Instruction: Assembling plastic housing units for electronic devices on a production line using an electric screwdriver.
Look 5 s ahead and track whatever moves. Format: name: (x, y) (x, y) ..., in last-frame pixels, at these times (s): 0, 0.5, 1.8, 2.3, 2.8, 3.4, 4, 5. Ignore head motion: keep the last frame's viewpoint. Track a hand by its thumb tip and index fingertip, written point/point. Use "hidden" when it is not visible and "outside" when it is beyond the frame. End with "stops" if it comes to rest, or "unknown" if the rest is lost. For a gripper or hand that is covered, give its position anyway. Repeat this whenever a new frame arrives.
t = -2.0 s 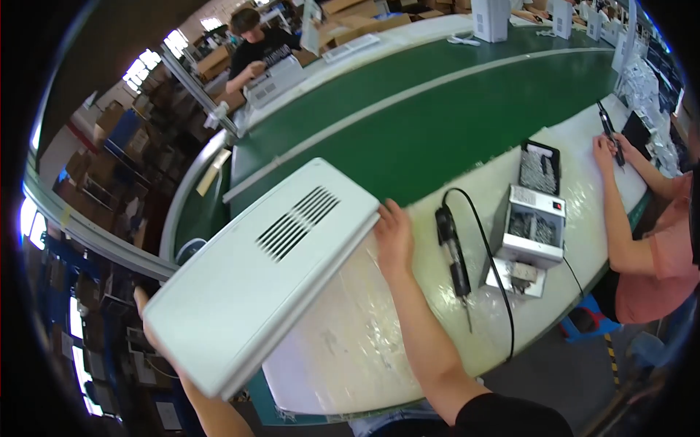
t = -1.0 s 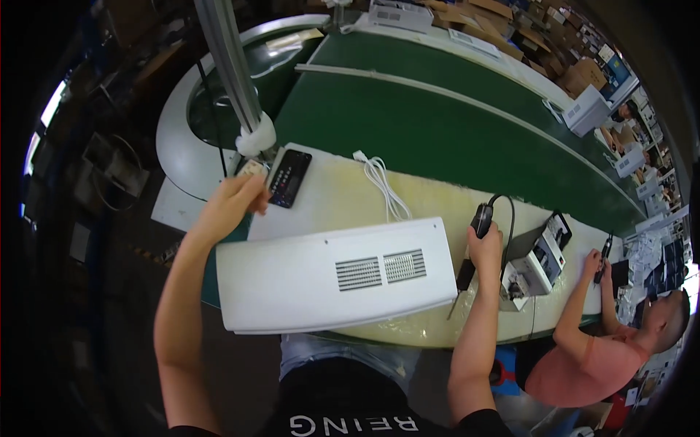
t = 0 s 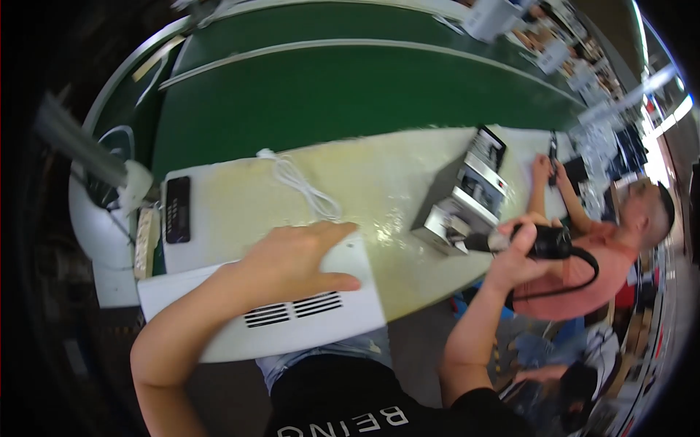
white plastic appliance housing with cord: (266, 302) (265, 307) (266, 298) (264, 301) (257, 297) (262, 294) (254, 296) (217, 322)
black corded electric screwdriver: (518, 241) (548, 247) (531, 240) (514, 250) (243, 370) (132, 287) (100, 270) (514, 220)
left hand: (349, 283)/(345, 228) (355, 284)/(350, 233) (350, 283)/(349, 226) (275, 297)/(269, 246) (245, 297)/(238, 255) (253, 298)/(244, 257) (248, 298)/(240, 259) (106, 213)/(126, 232)
right hand: (531, 224)/(544, 217) (659, 266)/(643, 150) (555, 220)/(575, 212) (535, 229)/(536, 226) unknown

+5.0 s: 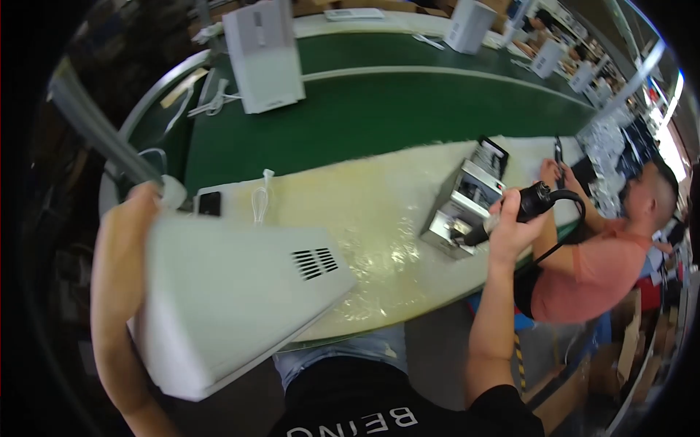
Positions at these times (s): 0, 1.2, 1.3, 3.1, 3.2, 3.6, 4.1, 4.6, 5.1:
white plastic appliance housing with cord: (235, 300) (262, 259) (264, 260) (238, 272) (239, 270) (233, 273) (228, 277) (228, 277) (278, 252)
black corded electric screwdriver: (507, 215) outside outside hidden hidden hidden hidden hidden (616, 231)
left hand: (155, 200)/(168, 220) (309, 211)/(294, 169) (308, 210)/(296, 163) (180, 271)/(175, 222) (182, 269)/(177, 221) (189, 266)/(182, 220) (187, 270)/(180, 220) (183, 270)/(176, 219) (204, 270)/(233, 266)

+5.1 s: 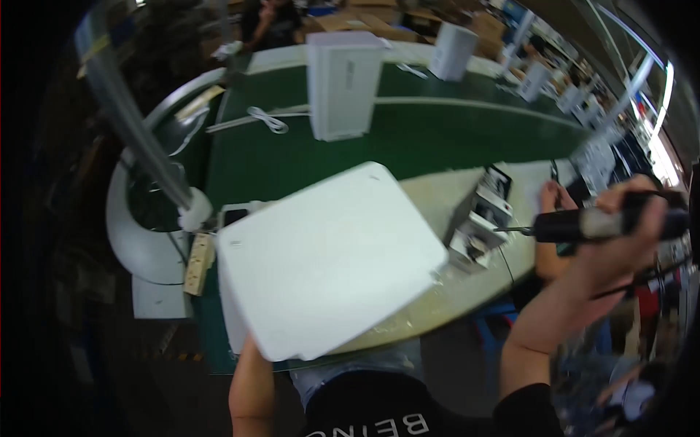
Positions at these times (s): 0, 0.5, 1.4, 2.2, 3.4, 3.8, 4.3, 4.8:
white plastic appliance housing with cord: (328, 262) (349, 262) (344, 286) (335, 291) (356, 278) (348, 282) (335, 292) (326, 295)
black corded electric screwdriver: (607, 224) (525, 230) (419, 169) (329, 174) (521, 240) (507, 251) (260, 237) (218, 249)
left hand: (254, 277)/(281, 275) (265, 202)/(275, 230) (338, 271)/(324, 245) (340, 274)/(327, 246) (264, 300)/(256, 283) (280, 297)/(271, 280) (290, 295)/(280, 279) (292, 294)/(282, 280)
right hand: (653, 195)/(643, 176) (529, 212)/(544, 209) (452, 125)/(449, 71) (309, 166)/(337, 99) (530, 219)/(541, 209) (591, 221)/(557, 150) (212, 201)/(268, 107) (171, 244)/(218, 139)

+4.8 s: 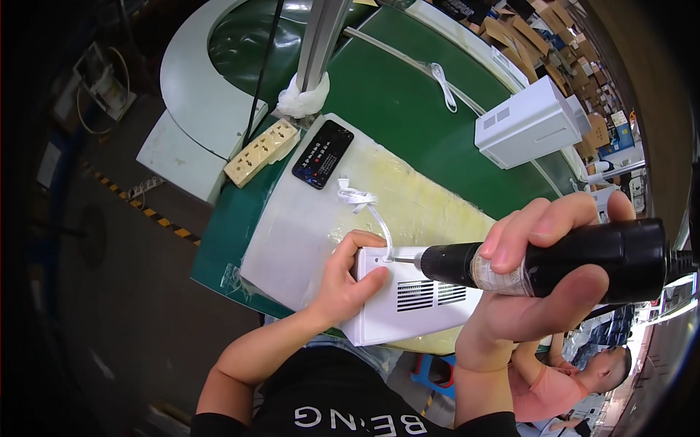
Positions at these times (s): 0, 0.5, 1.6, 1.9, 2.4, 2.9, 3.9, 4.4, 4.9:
white plastic appliance housing with cord: (424, 295) (430, 297) (441, 284) (447, 292) (427, 298) (419, 298) (418, 273) (403, 253) (471, 198)
black corded electric screwdriver: (536, 264) (541, 247) (554, 349) (584, 355) (555, 289) (529, 273) (483, 333) (454, 340) (457, 340)
left hand: (385, 272)/(380, 248) (380, 267)/(376, 244) (353, 268)/(350, 232) (365, 273)/(364, 239) (376, 273)/(376, 244) (380, 275)/(382, 244) (344, 245)/(330, 254) (355, 207)/(341, 203) (494, 116)/(513, 103)
right hand: (614, 286)/(614, 177) (620, 261)/(620, 174) (573, 342)/(597, 338) (626, 371)/(649, 324) (627, 303)/(626, 194) (580, 299)/(584, 155) (487, 344)/(471, 322) (470, 334)/(453, 315) (473, 334)/(452, 313)

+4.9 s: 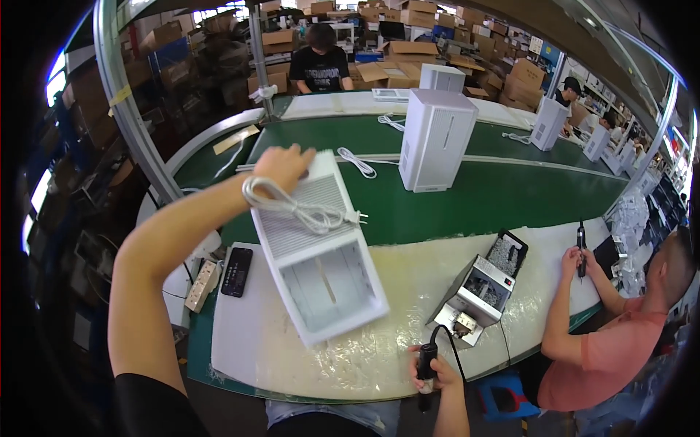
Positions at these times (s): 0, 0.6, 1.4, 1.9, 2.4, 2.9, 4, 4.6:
white plastic appliance housing with cord: (317, 249) (334, 170) (324, 176) (328, 181) stops
black corded electric screwdriver: (425, 375) (428, 375) (421, 374) (389, 329) (395, 288) (407, 289) stops
left hand: (299, 175)/(311, 151) (343, 130)/(351, 114) (336, 176)/(344, 148) (321, 314)/(325, 308) (316, 328)/(321, 324) (318, 329)/(322, 324) (307, 268)/(314, 265) (307, 265)/(312, 265)
right hand: (437, 362)/(412, 350) (442, 364)/(412, 351) (423, 360)/(406, 348) (367, 308)/(381, 307) (390, 274)/(394, 260) (397, 261)/(399, 249) (318, 258)/(313, 258) (306, 263)/(310, 257)

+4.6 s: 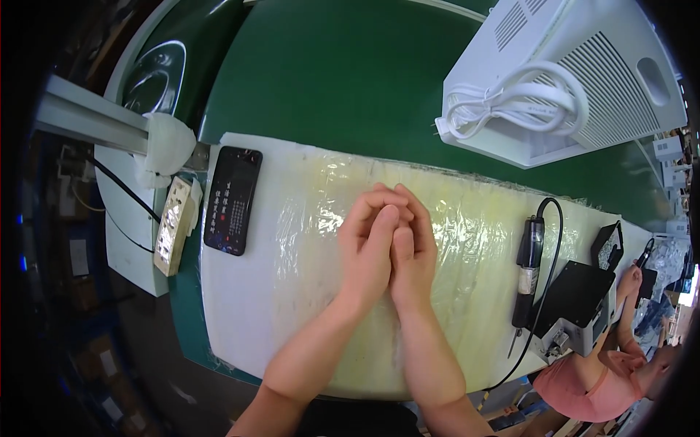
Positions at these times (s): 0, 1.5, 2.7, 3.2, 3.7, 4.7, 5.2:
left hand: (390, 209)/(402, 211) (405, 219)/(422, 252) (398, 216)/(419, 256) (394, 205)/(417, 248) (397, 207)/(418, 244) (377, 213)/(399, 246) (368, 210)/(390, 242)
right hand: (400, 222)/(398, 189) (406, 244)/(426, 221) (406, 247)/(429, 226) (399, 237)/(427, 222) (404, 239)/(428, 222) (396, 246)/(432, 233) (394, 249)/(427, 239)

